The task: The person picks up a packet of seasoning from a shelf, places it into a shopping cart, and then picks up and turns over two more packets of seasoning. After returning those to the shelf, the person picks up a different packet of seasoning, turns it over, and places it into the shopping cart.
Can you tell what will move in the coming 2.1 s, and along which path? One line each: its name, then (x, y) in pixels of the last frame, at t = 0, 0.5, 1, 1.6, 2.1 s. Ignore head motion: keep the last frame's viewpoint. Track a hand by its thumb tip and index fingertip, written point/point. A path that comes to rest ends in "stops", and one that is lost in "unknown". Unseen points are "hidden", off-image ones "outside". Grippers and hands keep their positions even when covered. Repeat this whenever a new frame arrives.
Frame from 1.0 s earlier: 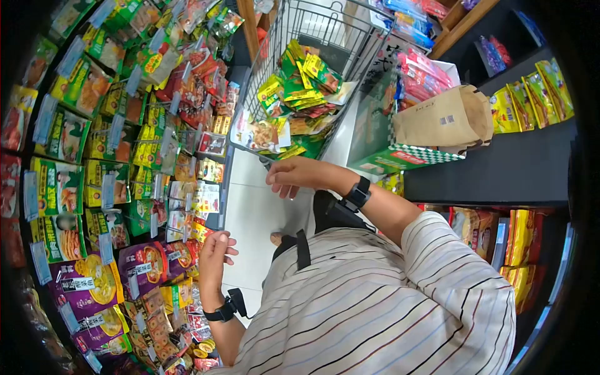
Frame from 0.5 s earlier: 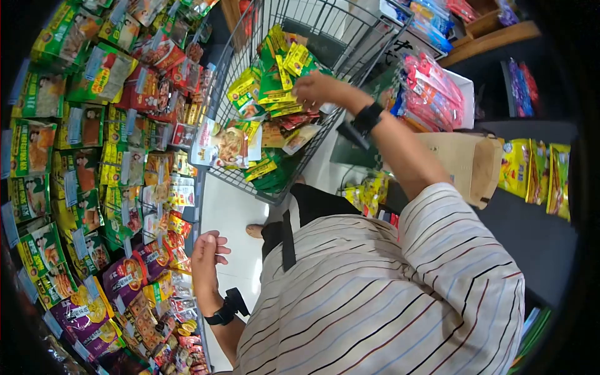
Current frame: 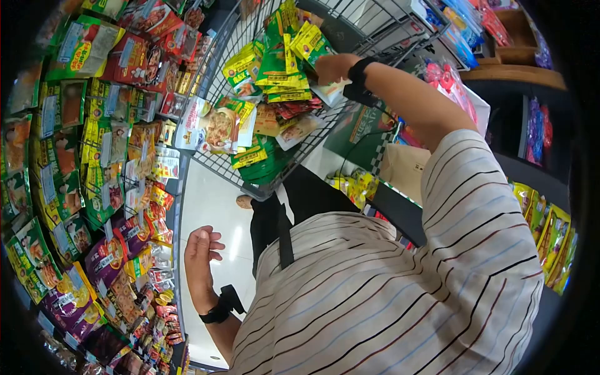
white seasoning packet with brown picture: (299, 131) (299, 131) (292, 135) (286, 134) (278, 146)
right hand: (326, 83)/(335, 81) (306, 115)/(314, 111) (309, 131)/(314, 122) (304, 141)/(303, 140) (303, 144)/(303, 142)

